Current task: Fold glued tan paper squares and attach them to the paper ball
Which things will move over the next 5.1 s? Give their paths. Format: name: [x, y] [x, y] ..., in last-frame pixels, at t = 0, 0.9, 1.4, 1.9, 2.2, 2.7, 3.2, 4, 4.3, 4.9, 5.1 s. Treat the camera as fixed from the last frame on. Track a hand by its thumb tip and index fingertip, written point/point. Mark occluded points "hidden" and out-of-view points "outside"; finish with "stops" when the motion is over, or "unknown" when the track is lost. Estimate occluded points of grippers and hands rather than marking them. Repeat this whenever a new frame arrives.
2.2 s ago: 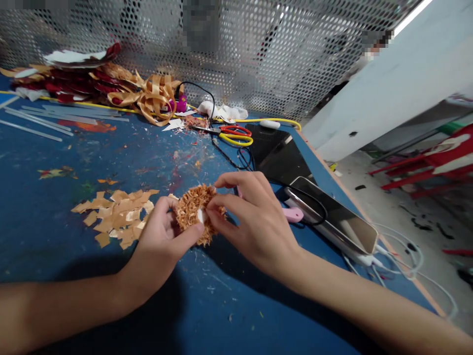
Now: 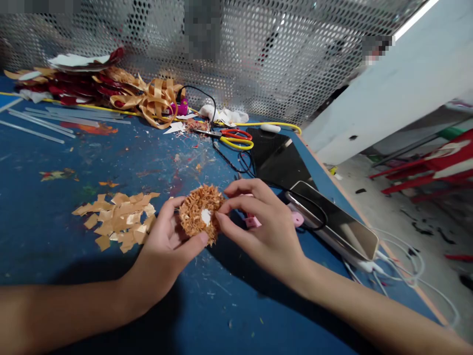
tan ruffled paper ball: [202, 214] [202, 210] [178, 171] [191, 188] [198, 198] [201, 204] [200, 202] [187, 177] [181, 165] [189, 165] [186, 160]
pink hot glue gun: [253, 216] [253, 216] [256, 208] [270, 262] [258, 266] [252, 262] [253, 262] [289, 236] [256, 221] [258, 228] [258, 228]
small folded tan paper piece: [177, 203] [177, 203] [177, 203] [177, 203] [177, 203] [177, 203] [177, 203] [177, 203] [177, 203] [208, 204] [221, 204]
left hand: [210, 228]/[193, 201] [207, 225]/[191, 194] [167, 177]/[175, 163] [190, 197]/[183, 171] [201, 213]/[190, 176] [204, 222]/[193, 181] [205, 222]/[192, 179] [190, 195]/[172, 161] [175, 179]/[169, 144] [176, 185]/[174, 142] [174, 183]/[171, 139]
right hand: [224, 212]/[223, 219] [275, 200]/[277, 197] [275, 219]/[262, 203] [283, 244]/[261, 235] [275, 248]/[253, 240] [277, 245]/[255, 244] [277, 243]/[260, 254] [293, 229]/[270, 218] [278, 232]/[263, 210] [190, 197]/[185, 189] [207, 206]/[208, 211]

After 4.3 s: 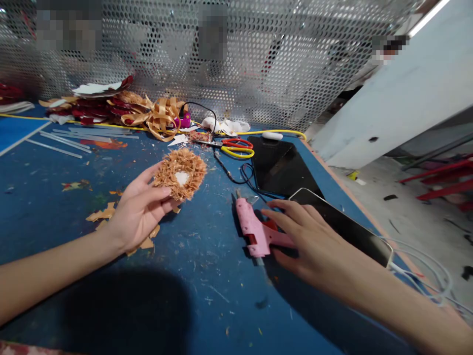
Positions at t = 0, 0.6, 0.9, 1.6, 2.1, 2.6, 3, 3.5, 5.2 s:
tan ruffled paper ball: [180, 176] [185, 176] [182, 172] [198, 216] [201, 224] [206, 230] [209, 236] [208, 229] [212, 157]
small folded tan paper piece: [176, 209] [205, 210] [217, 211] [221, 219] [223, 225] [216, 230] [217, 235] hidden hidden
left hand: [174, 188]/[170, 157] [173, 194]/[173, 156] [170, 192]/[170, 154] [201, 230]/[188, 195] [204, 238]/[190, 201] [207, 247]/[197, 205] [208, 257]/[199, 211] [205, 247]/[190, 206] [205, 180]/[209, 181]
right hand: [276, 239]/[261, 217] [185, 205]/[181, 197] [201, 213]/[203, 218] [229, 226]/[230, 230] [230, 226]/[228, 220] [223, 231]/[219, 237] [226, 234]/[225, 241] [315, 213]/[318, 208] unknown

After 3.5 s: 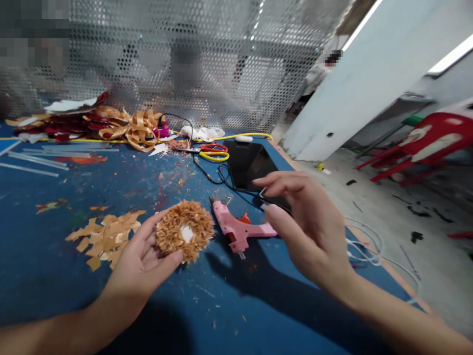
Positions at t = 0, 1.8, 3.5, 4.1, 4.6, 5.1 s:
tan ruffled paper ball: [185, 232] [187, 168] [186, 164] stops
left hand: [185, 249]/[171, 214] [186, 187]/[190, 188] [199, 202]/[211, 188] [187, 217]/[203, 205] [205, 194]/[212, 193] [207, 190]/[203, 195]

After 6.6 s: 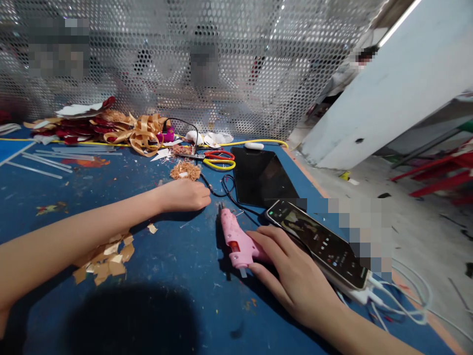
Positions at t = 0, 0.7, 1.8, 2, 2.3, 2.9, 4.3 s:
left hand: [202, 199]/[198, 205] [202, 192]/[200, 197] [204, 200]/[201, 206] [195, 200]/[193, 204] [181, 228]/[183, 230] [185, 211]/[185, 216] [204, 215]/[195, 220]

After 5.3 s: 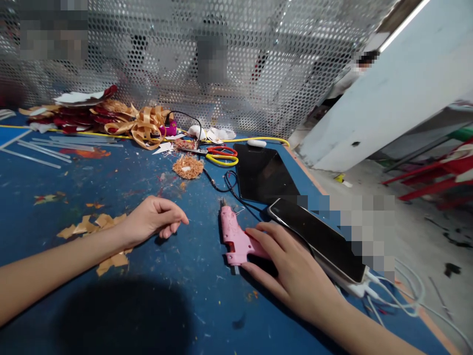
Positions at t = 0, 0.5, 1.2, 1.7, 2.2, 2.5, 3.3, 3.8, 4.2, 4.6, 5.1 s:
tan paper square: [154, 221] [154, 221] [154, 221] [154, 221] [154, 221] [154, 221] [154, 221] [154, 221] [155, 224] [179, 228] [208, 232]
left hand: [190, 217]/[185, 224] [188, 231]/[191, 216] [186, 212]/[179, 210] [189, 225]/[189, 226] [190, 217]/[188, 224] [189, 234]/[194, 236] [132, 163]/[136, 166] [155, 193]/[154, 198] [153, 226]/[154, 227] [179, 241]/[177, 245] [173, 166]/[171, 170]
right hand: [242, 261]/[245, 234] [242, 261]/[244, 235] [242, 263]/[244, 235] [243, 264]/[244, 236] [243, 264]/[245, 235] [245, 263]/[246, 235] [244, 265]/[244, 237] [245, 270]/[245, 237] [251, 262]/[244, 231] [252, 262]/[243, 238] [254, 260]/[242, 237]

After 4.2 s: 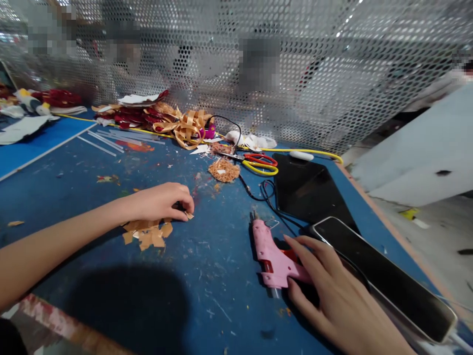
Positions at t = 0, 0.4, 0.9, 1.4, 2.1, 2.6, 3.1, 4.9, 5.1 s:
tan ruffled paper ball: [224, 171] [224, 171] [224, 171] [224, 170] [196, 195] stops
pink hot glue gun: [269, 254] [269, 254] [269, 254] [269, 254] [269, 254] [276, 256] [327, 277] [298, 320] [299, 311]
tan paper square: [189, 215] [212, 223] [241, 234] [241, 234] [242, 234] [233, 248] [224, 264] [227, 267] [227, 268]
left hand: [190, 216]/[190, 217] [216, 234]/[212, 238] [213, 164]/[208, 168] [217, 164]/[213, 167] [238, 234]/[229, 233] [240, 238]/[232, 240] [207, 276]/[219, 268] [201, 277]/[220, 267] [199, 278]/[221, 267]
right hand: [288, 275]/[283, 241] [290, 274]/[280, 248] [292, 273]/[279, 247] [294, 274]/[280, 247] [292, 273]/[280, 245] [306, 280]/[288, 250] [323, 276]/[319, 267] [316, 304]/[292, 302] [304, 300]/[296, 298]

